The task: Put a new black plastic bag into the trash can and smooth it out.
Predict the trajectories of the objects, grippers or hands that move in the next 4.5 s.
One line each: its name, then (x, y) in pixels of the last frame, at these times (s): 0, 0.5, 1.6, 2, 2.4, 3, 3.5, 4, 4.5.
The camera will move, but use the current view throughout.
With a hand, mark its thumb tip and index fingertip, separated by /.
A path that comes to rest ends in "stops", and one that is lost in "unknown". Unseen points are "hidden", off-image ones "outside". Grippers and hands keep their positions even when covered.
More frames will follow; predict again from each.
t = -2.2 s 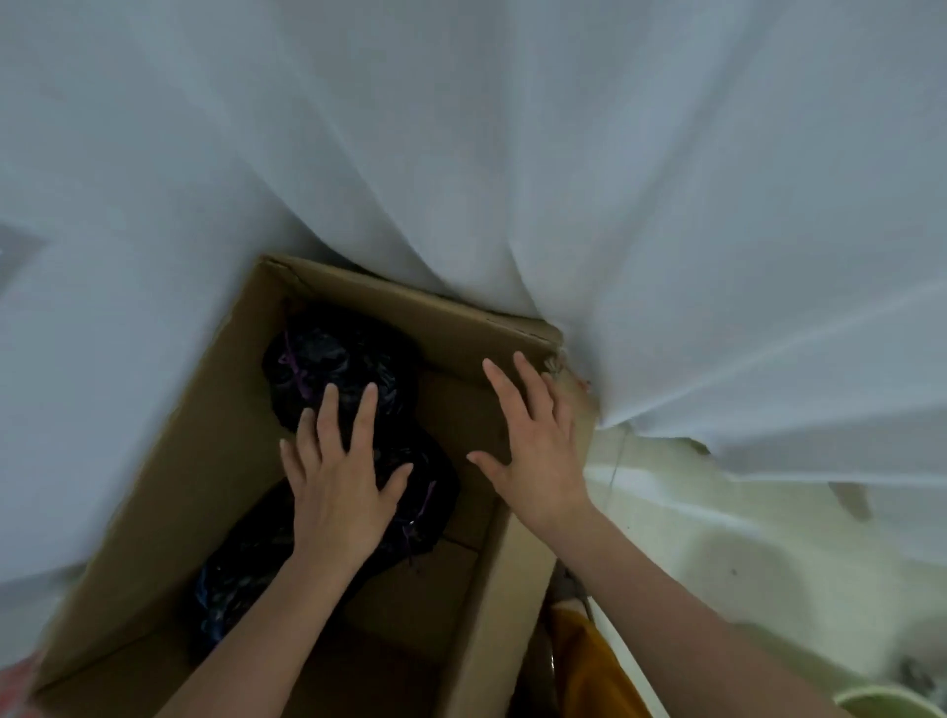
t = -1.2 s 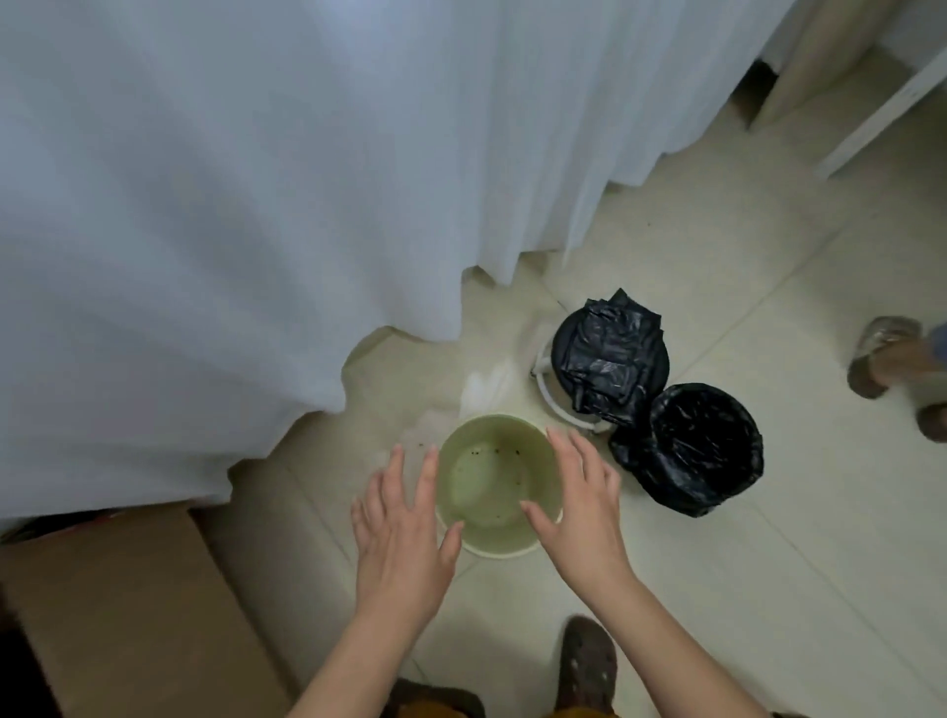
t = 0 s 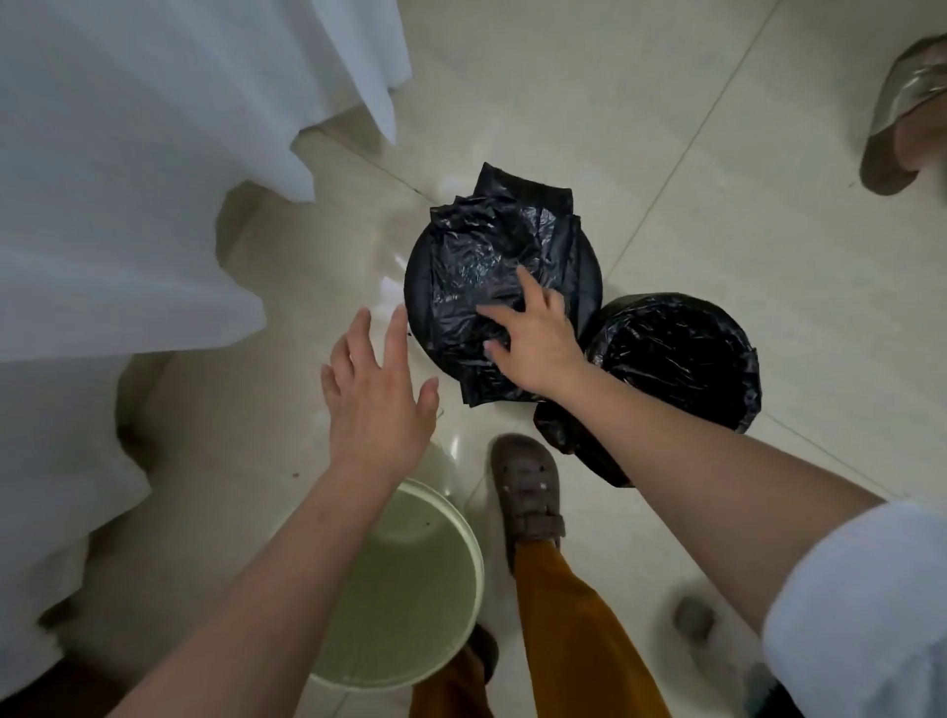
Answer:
black plastic bag: (491, 281) (496, 268) (396, 695) (406, 595) (402, 615) outside outside outside outside
left hand: (431, 376)/(395, 306) (416, 378)/(367, 310) outside (384, 646)/(409, 616) (372, 639)/(364, 628) outside outside outside outside
right hand: (487, 342)/(479, 303) (493, 320)/(499, 278) outside/(417, 705) (417, 634)/(409, 593) (414, 617)/(417, 648) outside outside outside outside

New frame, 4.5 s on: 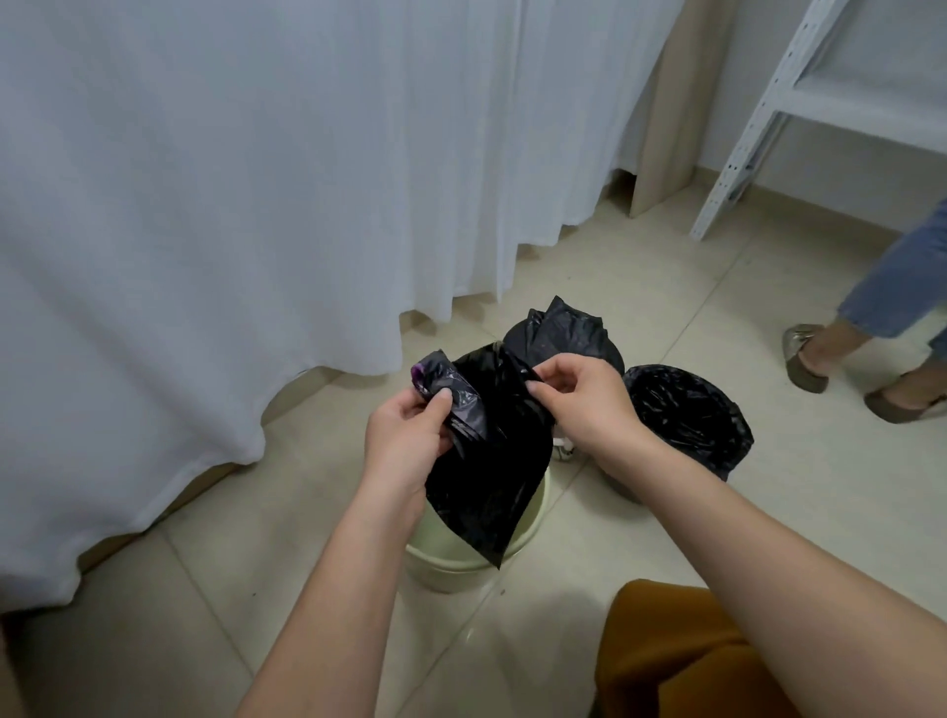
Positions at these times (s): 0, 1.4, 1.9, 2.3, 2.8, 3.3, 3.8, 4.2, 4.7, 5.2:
black plastic bag: (488, 444) (483, 442) (487, 440) (478, 426) (473, 424) (456, 449) (457, 458) (464, 444) (450, 431) (455, 441)
left hand: (448, 392)/(458, 387) (443, 380)/(451, 380) (464, 388)/(406, 336) (410, 380)/(399, 380) (402, 364)/(370, 373) (443, 384)/(393, 326) (478, 418)/(383, 327) (439, 388)/(379, 306) (442, 399)/(434, 350) (409, 393)/(400, 373)
right hand: (526, 383)/(525, 383) (463, 397)/(464, 364) (482, 374)/(476, 346) (503, 345)/(497, 297) (497, 340)/(483, 346) (485, 400)/(463, 410) (453, 385)/(447, 366) (499, 381)/(502, 364) (464, 409)/(454, 344) (490, 389)/(494, 364)

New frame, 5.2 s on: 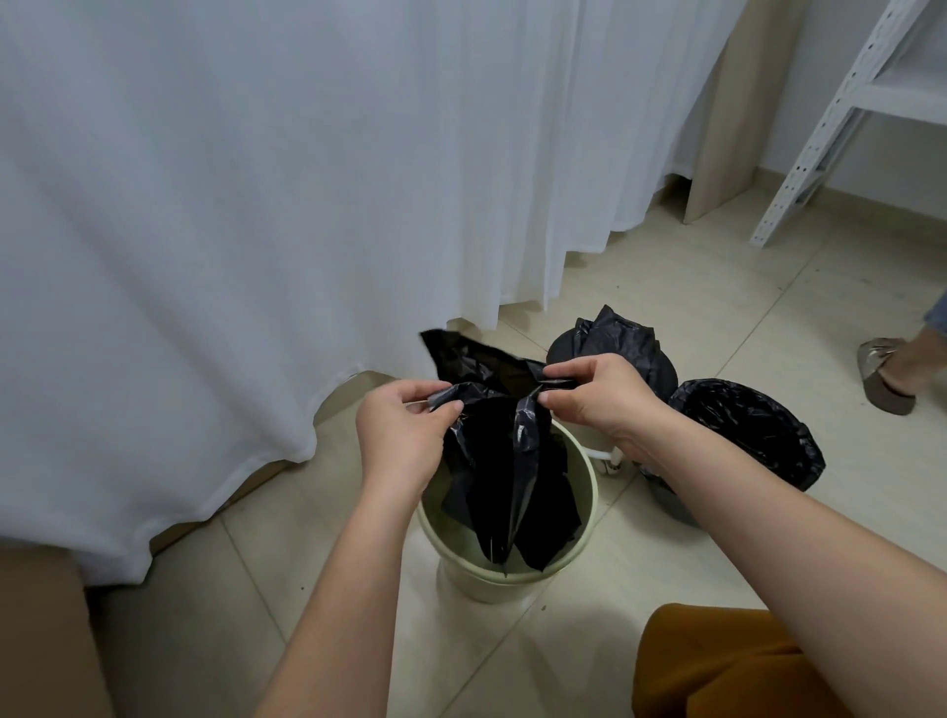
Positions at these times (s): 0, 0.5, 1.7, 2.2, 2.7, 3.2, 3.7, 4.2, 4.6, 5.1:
black plastic bag: (503, 452) (488, 442) (509, 407) (517, 375) (528, 457) (526, 465) (520, 492) (509, 503) stops
left hand: (459, 402)/(451, 381) (416, 392)/(415, 389) (374, 400)/(339, 389) (426, 417)/(392, 370) (456, 482)/(455, 450) (444, 480)/(424, 432) (440, 520)/(439, 483) (432, 547)/(424, 509) (477, 513)/(472, 475) (495, 549)/(462, 527)
right hand: (539, 400)/(543, 375) (559, 410)/(559, 392) (643, 365)/(672, 334) (614, 378)/(627, 317) (614, 481)/(599, 443) (612, 459)/(611, 393) (601, 518)/(617, 435) (586, 553)/(604, 477) (583, 502)/(577, 462) (580, 537)/(586, 498)

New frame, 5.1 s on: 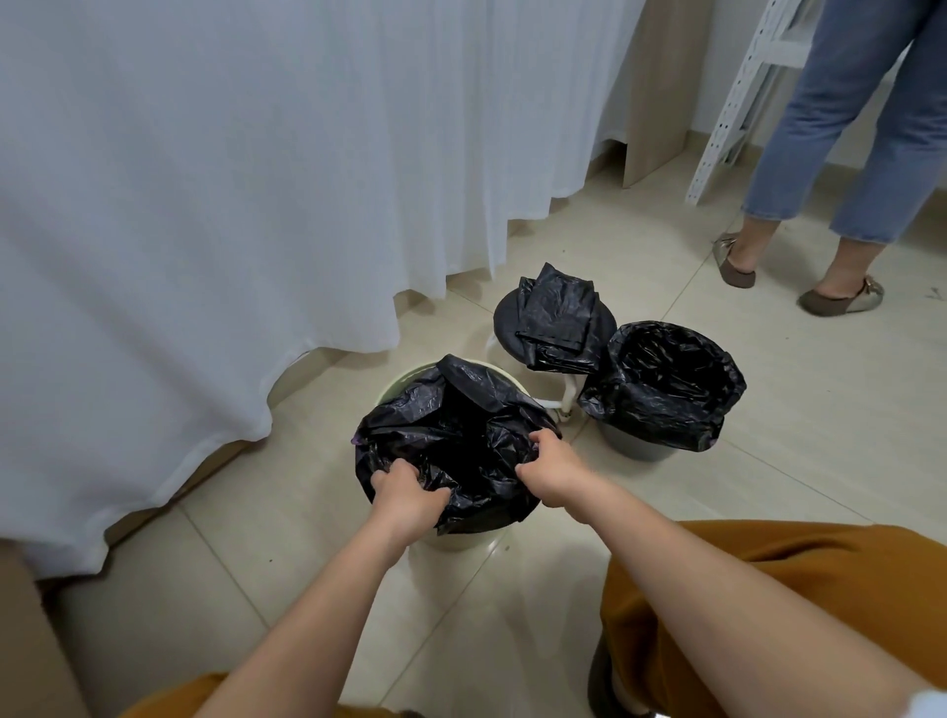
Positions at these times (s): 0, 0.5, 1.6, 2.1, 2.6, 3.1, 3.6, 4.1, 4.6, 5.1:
black plastic bag: (451, 444) (447, 442) (450, 441) (448, 442) (456, 445) (451, 445) (451, 442) (453, 449) (463, 450) (462, 464)
left hand: (443, 483)/(413, 469) (430, 467)/(392, 458) (422, 408)/(421, 385) (424, 381)/(413, 360) (410, 370)/(408, 379) (394, 382)/(384, 388) (391, 448)/(386, 448) (403, 476)/(395, 471) (399, 486)/(391, 465) (405, 498)/(390, 464)
right hand: (523, 464)/(529, 432) (494, 469)/(529, 429) (501, 398)/(500, 379) (473, 384)/(482, 358) (475, 372)/(484, 361) (501, 376)/(514, 365) (515, 440)/(532, 418) (522, 458)/(541, 438) (546, 504)/(560, 490) (510, 452)/(548, 432)

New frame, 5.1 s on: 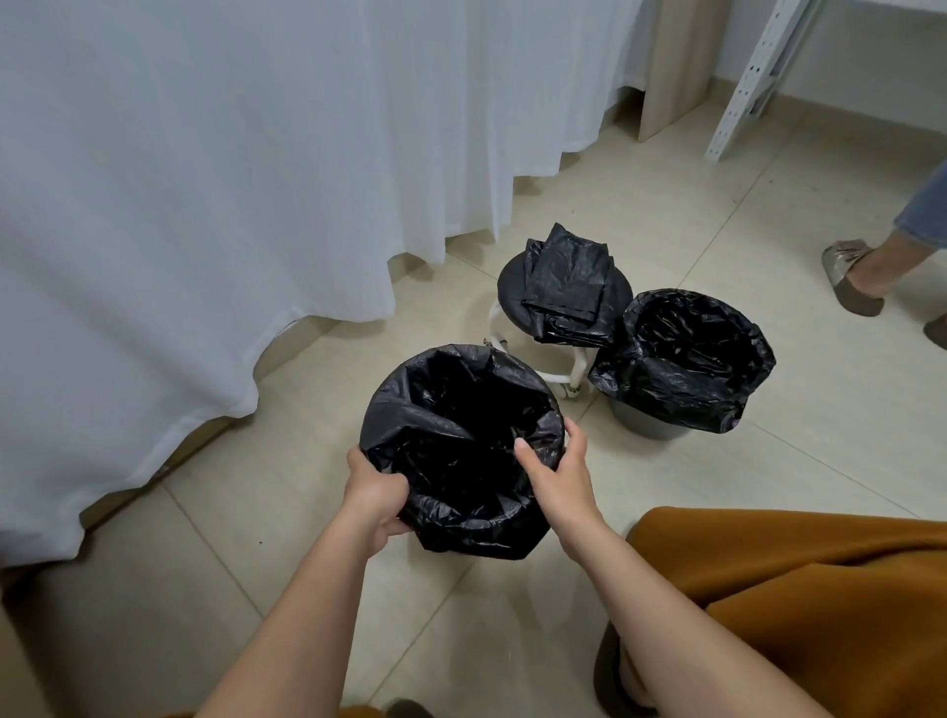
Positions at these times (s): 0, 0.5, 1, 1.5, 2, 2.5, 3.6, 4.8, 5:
black plastic bag: (463, 449) (455, 453) (454, 454) (461, 453) (461, 452) (459, 453) (430, 448) (435, 442) (435, 442)
light green trash can: (463, 456) (457, 459) (457, 459) (457, 459) (457, 459) (458, 458) (429, 456) stops
left hand: (400, 485)/(383, 447) (451, 444)/(454, 397) (427, 460)/(404, 439) (439, 472)/(432, 464) (421, 443)/(414, 411) (411, 428)/(406, 407) (383, 439)/(364, 391) (413, 403)/(380, 357) (424, 390)/(379, 332)
right hand: (517, 436)/(559, 413) (495, 443)/(512, 395) (493, 472)/(521, 477) (457, 509)/(481, 522) (470, 457)/(488, 458) (504, 412)/(521, 369) (487, 421)/(507, 370) (463, 416)/(476, 349) (493, 386)/(503, 296)

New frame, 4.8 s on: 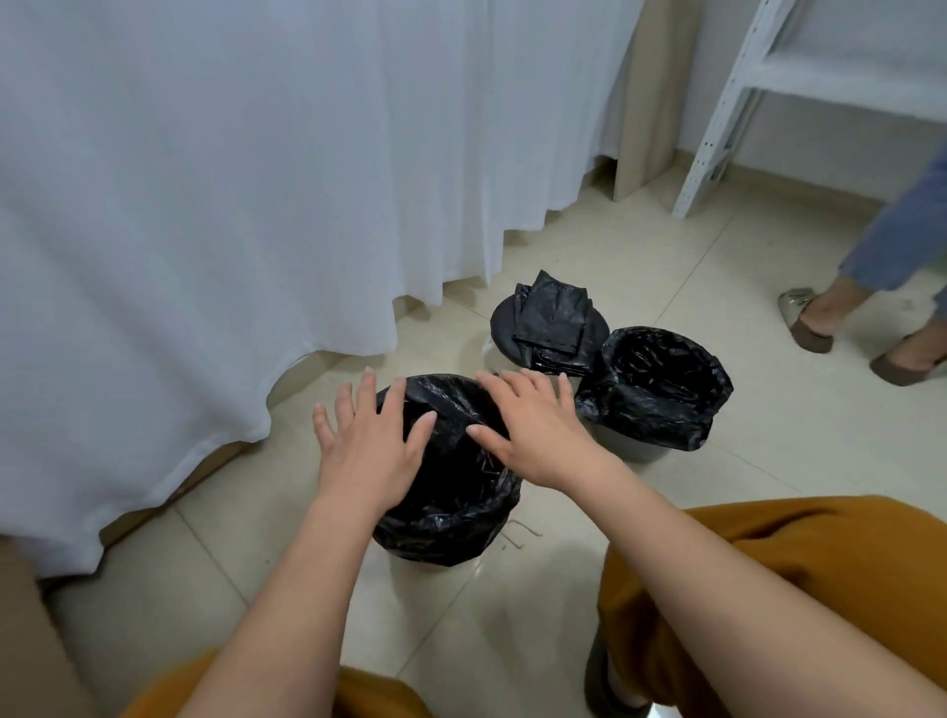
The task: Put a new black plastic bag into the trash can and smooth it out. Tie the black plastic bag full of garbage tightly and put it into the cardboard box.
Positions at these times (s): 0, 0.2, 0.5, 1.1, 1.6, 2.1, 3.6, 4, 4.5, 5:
left hand: (427, 408)/(398, 373) (438, 393)/(401, 349) (455, 357)/(413, 319) (488, 357)/(455, 326) (536, 329)/(509, 298) outside unknown
right hand: (468, 420)/(478, 366) (494, 390)/(500, 320) (529, 371)/(538, 312) (534, 374)/(549, 340) (646, 348)/(672, 319) outside unknown

